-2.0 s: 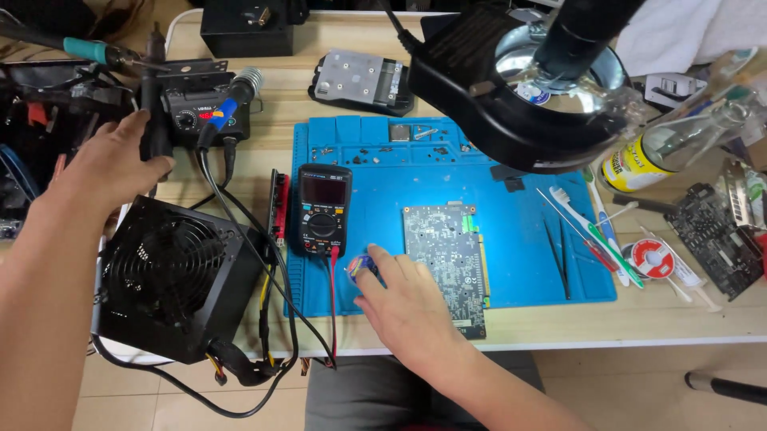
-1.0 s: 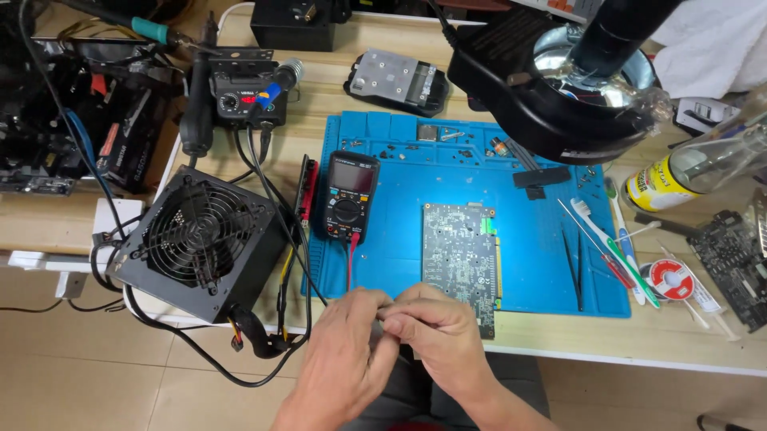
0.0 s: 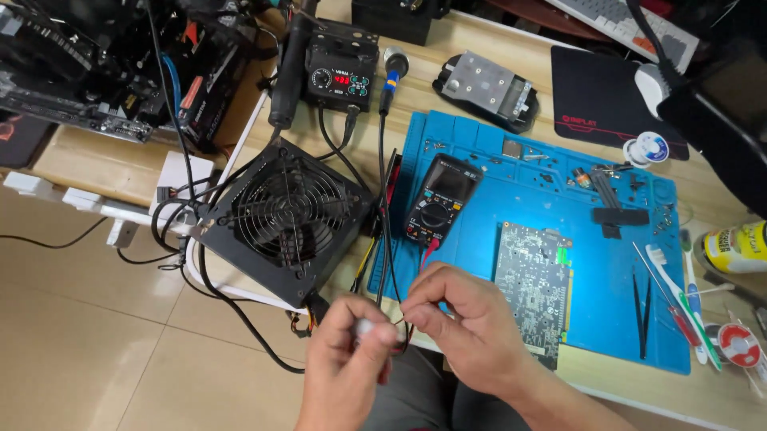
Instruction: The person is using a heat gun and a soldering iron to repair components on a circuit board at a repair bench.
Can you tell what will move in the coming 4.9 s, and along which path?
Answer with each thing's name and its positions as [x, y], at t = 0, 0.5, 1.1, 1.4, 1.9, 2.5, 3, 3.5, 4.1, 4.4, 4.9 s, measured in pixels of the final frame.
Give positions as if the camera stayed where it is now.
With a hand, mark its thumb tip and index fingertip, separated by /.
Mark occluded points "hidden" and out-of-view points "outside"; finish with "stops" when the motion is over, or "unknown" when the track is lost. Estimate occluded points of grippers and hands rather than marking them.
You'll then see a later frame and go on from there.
spool of copper desoldering wick: [366, 328] [477, 364] [546, 408] [615, 420] [574, 417] [470, 391] [388, 371] [335, 388] [480, 321] [525, 263] [530, 261]
blue-handled soldering iron: [391, 81] [391, 81] [391, 81] [391, 81] [391, 81] [391, 81] [391, 81] [398, 71] [684, 331] [669, 328] [671, 297]
left hand: [390, 321]/[384, 331] [500, 357]/[491, 368] [485, 295]/[495, 316] [611, 425]/[602, 408] [557, 419]/[555, 430] [484, 387]/[470, 398] [407, 387]/[404, 386] [341, 394]/[341, 401] [491, 315]/[485, 326] [523, 266]/[513, 281] [535, 268]/[531, 269]
right hand: [410, 309]/[408, 313] [533, 346]/[528, 357] outside outside/[659, 428] [748, 394]/[731, 399] [487, 380]/[482, 368] [435, 147]/[438, 118] [399, 78]/[386, 61] [692, 333]/[688, 296] [651, 320]/[655, 302] [661, 286]/[648, 280]

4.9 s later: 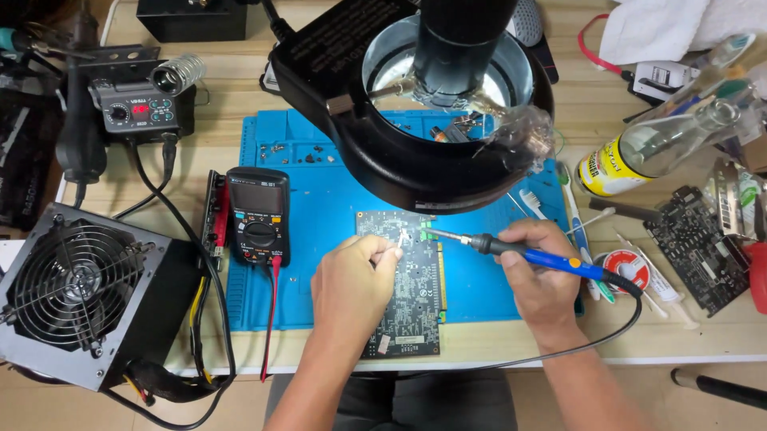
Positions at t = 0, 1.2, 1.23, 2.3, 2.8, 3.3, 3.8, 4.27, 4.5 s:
blue-handled soldering iron: [525, 254] [510, 259] [510, 260] [503, 258] [503, 258] [501, 260] [497, 266] stops
right hand: [509, 246]/[502, 240] [487, 251]/[482, 247] [488, 251]/[482, 247] [484, 250]/[477, 248] [482, 252]/[475, 249] [480, 254]/[476, 249] [475, 257]/[470, 254] stops

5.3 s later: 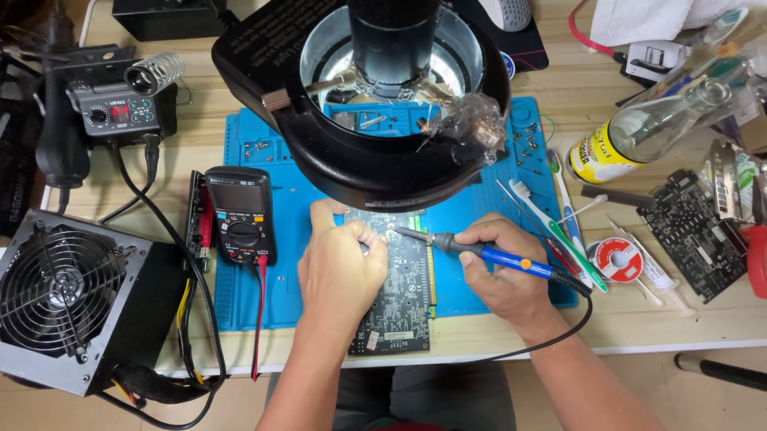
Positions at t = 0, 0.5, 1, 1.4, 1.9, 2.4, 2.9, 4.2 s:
blue-handled soldering iron: [485, 253] [484, 252] [482, 256] [480, 260] [479, 262] [478, 267] [478, 268] [474, 274]
right hand: [466, 246]/[461, 242] [464, 246]/[460, 241] [464, 251]/[458, 244] [461, 255]/[454, 248] [461, 258]/[452, 254] [461, 262]/[451, 259] [460, 262]/[451, 257] [451, 270]/[449, 259]

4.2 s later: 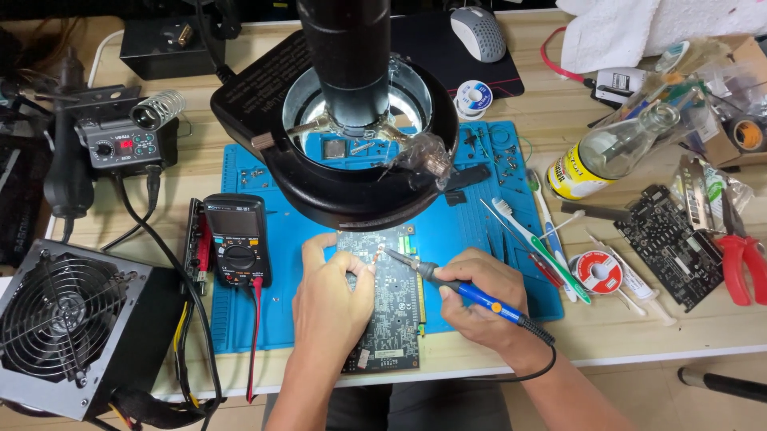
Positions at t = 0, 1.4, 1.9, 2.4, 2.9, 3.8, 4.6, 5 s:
left hand: [367, 271]/[361, 291] [362, 266]/[360, 283] [361, 271]/[359, 286] [362, 271]/[357, 285] [362, 272]/[357, 285] [366, 269]/[359, 284] [368, 265]/[364, 278] [368, 263]/[364, 272]
right hand: [441, 285]/[439, 275] [444, 285]/[443, 273] [441, 289]/[441, 277] [441, 291]/[438, 278] [443, 289]/[439, 277] [443, 285]/[438, 283] [440, 287]/[436, 281] [437, 294]/[433, 290]

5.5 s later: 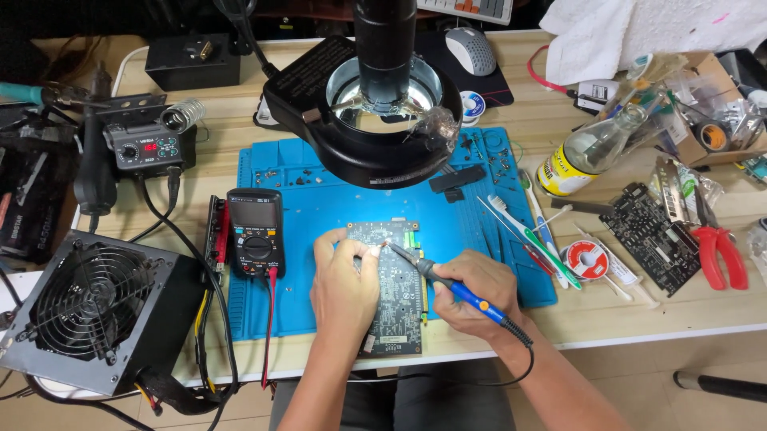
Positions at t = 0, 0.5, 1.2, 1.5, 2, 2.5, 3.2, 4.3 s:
blue-handled soldering iron: [455, 286] [456, 286] [455, 289] [455, 292] [455, 290] [453, 295] [444, 302] [456, 283]
right hand: [435, 280]/[437, 273] [434, 282]/[437, 275] [434, 285]/[437, 280] [432, 285]/[435, 280] [433, 285]/[436, 278] [432, 291]/[434, 281] [426, 293]/[425, 287] [438, 272]/[430, 260]

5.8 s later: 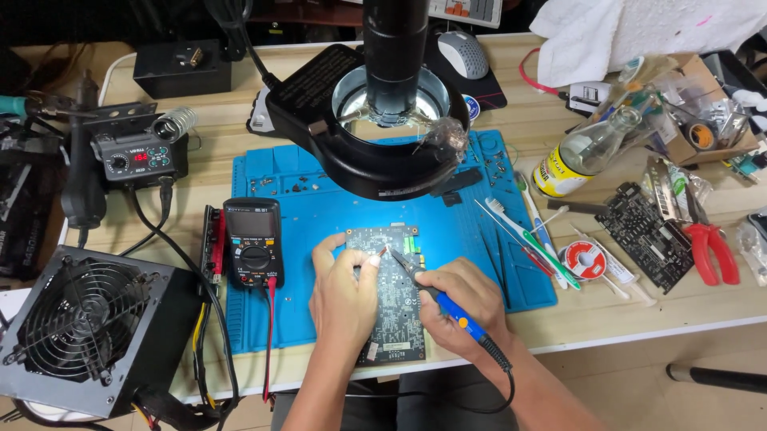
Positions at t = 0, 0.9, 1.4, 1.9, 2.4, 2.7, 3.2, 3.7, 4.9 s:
spool of copper desoldering wick: [369, 261] [370, 261] [368, 260] [367, 259] [368, 258] [369, 259] [367, 260] [354, 283] [351, 296]
blue-handled soldering iron: [440, 298] [445, 299] [447, 299] [447, 300] [444, 303] [444, 302] [459, 304] [446, 340] [173, 152]
left hand: [373, 260]/[373, 271] [373, 262]/[373, 275] [369, 259]/[370, 270] [366, 257]/[369, 269] [366, 258]/[369, 270] [366, 258]/[368, 270] [370, 261]/[370, 266] [353, 278]/[344, 269] [372, 310]/[353, 282]
right hand: [422, 290]/[421, 281] [427, 291]/[426, 279] [428, 290]/[434, 282] [428, 291]/[434, 282] [425, 293]/[431, 284] [425, 293]/[432, 284] [436, 292]/[443, 282] [436, 349]/[431, 313] [165, 156]/[154, 144]

